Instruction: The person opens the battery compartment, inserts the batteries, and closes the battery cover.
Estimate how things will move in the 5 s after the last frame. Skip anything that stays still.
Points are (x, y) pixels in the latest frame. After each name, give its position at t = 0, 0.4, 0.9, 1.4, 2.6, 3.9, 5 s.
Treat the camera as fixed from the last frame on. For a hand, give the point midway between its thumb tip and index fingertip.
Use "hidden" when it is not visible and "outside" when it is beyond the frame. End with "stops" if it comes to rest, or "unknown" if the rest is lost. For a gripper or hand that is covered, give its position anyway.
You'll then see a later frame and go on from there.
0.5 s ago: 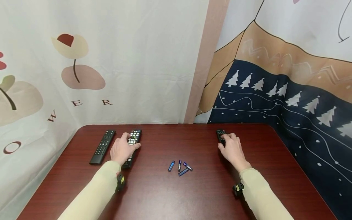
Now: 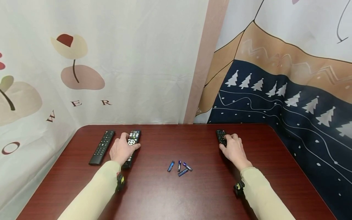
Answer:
black remote control: (223, 142) (223, 142) (223, 142) (224, 142) (215, 142) (205, 143) (198, 141)
left hand: (128, 141) (127, 142) (127, 142) (127, 142) (132, 139) (145, 138) (161, 135)
right hand: (219, 141) (220, 141) (220, 142) (220, 143) (212, 141) (201, 142) (194, 140)

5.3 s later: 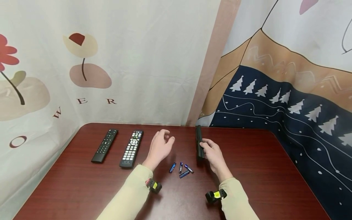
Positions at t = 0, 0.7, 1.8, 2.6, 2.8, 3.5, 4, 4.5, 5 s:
left hand: (167, 135) (175, 137) (193, 146) (193, 146) (192, 147) (192, 147) (190, 147) (189, 147) (185, 145)

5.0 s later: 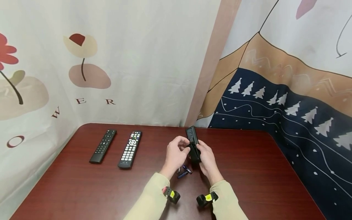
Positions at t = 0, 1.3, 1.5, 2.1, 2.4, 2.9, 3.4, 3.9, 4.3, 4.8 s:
black battery cover: (192, 153) (180, 152) (177, 152) (171, 155) (169, 156) (167, 158) stops
left hand: (184, 145) (172, 144) (170, 144) (165, 146) (165, 147) (163, 149) (163, 151) stops

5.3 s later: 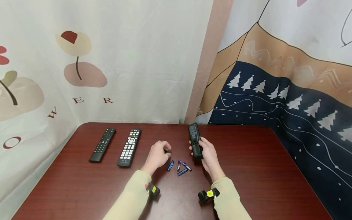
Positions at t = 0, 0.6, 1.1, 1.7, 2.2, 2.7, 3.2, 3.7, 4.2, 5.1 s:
black remote control: (196, 141) (195, 141) (196, 142) (195, 142) (194, 142) (193, 143) (192, 143) (190, 144) stops
blue battery: (171, 166) (171, 166) (170, 167) hidden hidden (173, 162) (176, 160) (179, 159) (182, 157) (187, 155)
left hand: (166, 153) (170, 158) (170, 161) (170, 161) (170, 159) (171, 156) (174, 152) (175, 151) (178, 148) (181, 146)
right hand: (193, 138) (193, 139) (193, 139) (193, 139) (192, 140) (190, 141) (189, 141) (188, 141) (187, 142) (186, 143)

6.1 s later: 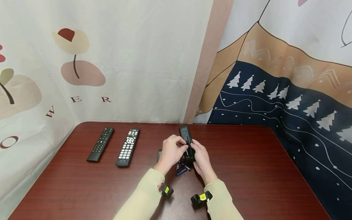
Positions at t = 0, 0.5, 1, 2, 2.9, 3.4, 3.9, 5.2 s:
blue battery: (187, 153) (188, 153) (190, 148) (190, 148) stops
left hand: (182, 146) (183, 146) (186, 148) (188, 150) (187, 150) (188, 149) (188, 150) (183, 159)
right hand: (184, 142) (184, 141) (187, 139) (190, 139) stops

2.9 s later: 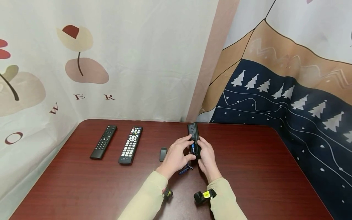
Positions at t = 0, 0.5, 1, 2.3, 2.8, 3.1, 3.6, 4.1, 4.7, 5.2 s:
left hand: (190, 149) (191, 149) (191, 149) (185, 158) (184, 164) (183, 167) (182, 171) (181, 170) (183, 165) (184, 160)

